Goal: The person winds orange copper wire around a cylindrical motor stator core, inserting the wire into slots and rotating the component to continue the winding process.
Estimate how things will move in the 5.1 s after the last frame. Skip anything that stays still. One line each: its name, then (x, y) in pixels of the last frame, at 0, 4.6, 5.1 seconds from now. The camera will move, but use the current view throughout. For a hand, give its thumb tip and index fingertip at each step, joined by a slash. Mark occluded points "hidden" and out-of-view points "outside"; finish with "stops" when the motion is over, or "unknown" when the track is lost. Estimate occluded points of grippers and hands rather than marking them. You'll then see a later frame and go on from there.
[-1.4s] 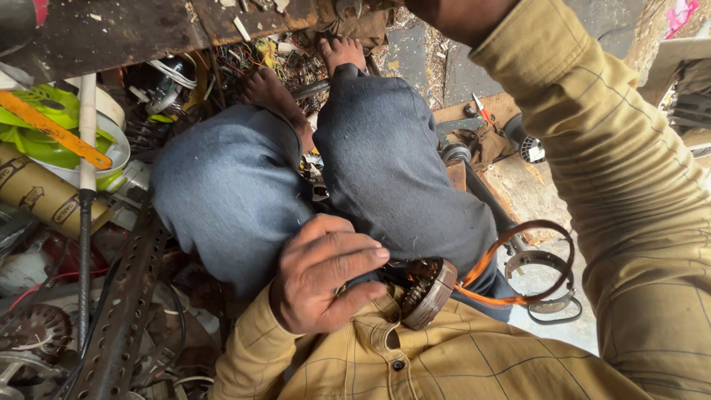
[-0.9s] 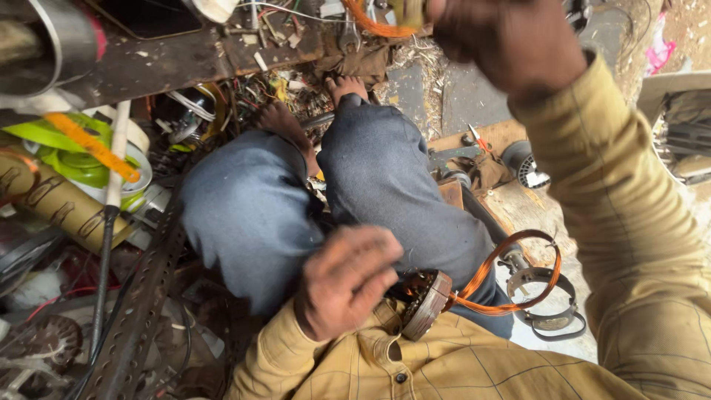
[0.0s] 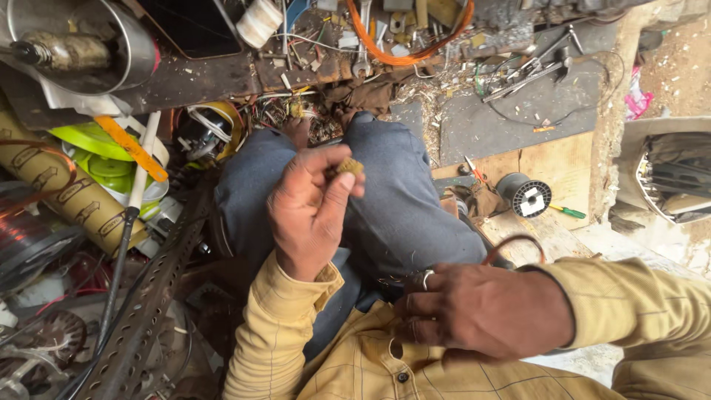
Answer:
right hand: (448, 361)/(403, 331) (431, 317)/(409, 266) (431, 318)/(414, 265)

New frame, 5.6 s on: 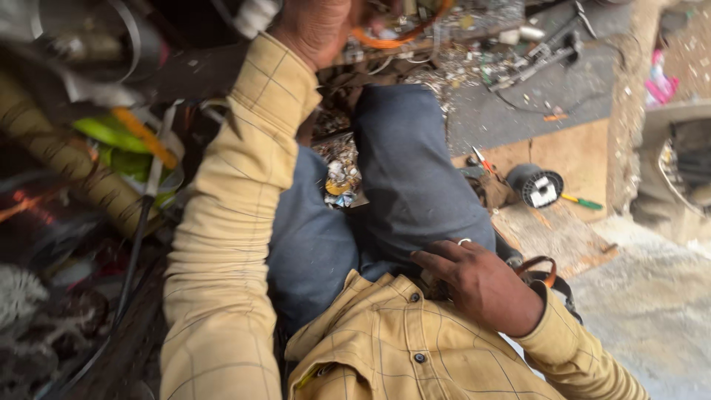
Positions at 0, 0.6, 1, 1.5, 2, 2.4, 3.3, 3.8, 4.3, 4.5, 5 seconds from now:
motor stator with orange copper coil: (434, 282) (435, 270) (436, 271) (428, 273) (424, 267) (421, 264) (423, 261) (427, 261) (434, 259) (431, 254) (426, 245)
long olive-brown insulation strip: hidden hidden hidden hidden hidden hidden hidden outside outside outside (508, 75)
left hand: outside (225, 156)/(237, 148) (190, 109)/(206, 105) (239, 136)/(243, 127) (426, 12)/(426, 16) (468, 21)/(462, 16) outside outside outside (352, 36)/outside (479, 88)/(500, 31)
right hand: (433, 303)/(414, 252) (446, 266)/(406, 244) (446, 266)/(406, 246) (443, 277)/(409, 241) (423, 288)/(419, 229) (424, 288)/(417, 230) (424, 289)/(416, 230) (427, 285)/(422, 230) (434, 267)/(432, 223) (446, 268)/(437, 225) (498, 102)/(495, 82)

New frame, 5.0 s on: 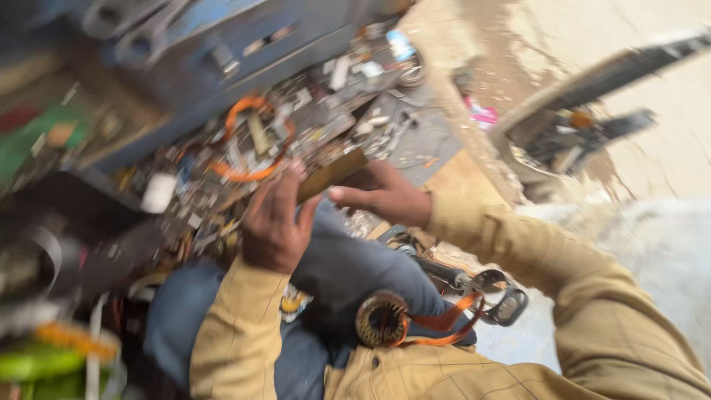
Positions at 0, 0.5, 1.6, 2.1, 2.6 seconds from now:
long olive-brown insulation strip: (330, 176) (335, 180) (331, 172) (322, 163) (191, 142)
left hand: (318, 194)/(297, 163) (321, 202)/(311, 178) (316, 204)/(291, 178) (289, 175)/(283, 157) (170, 187)/(153, 178)
right hand: (338, 192)/(332, 179) (373, 156)/(364, 159) (362, 169)/(362, 162) (362, 153)/(359, 145) (291, 150)/(287, 131)

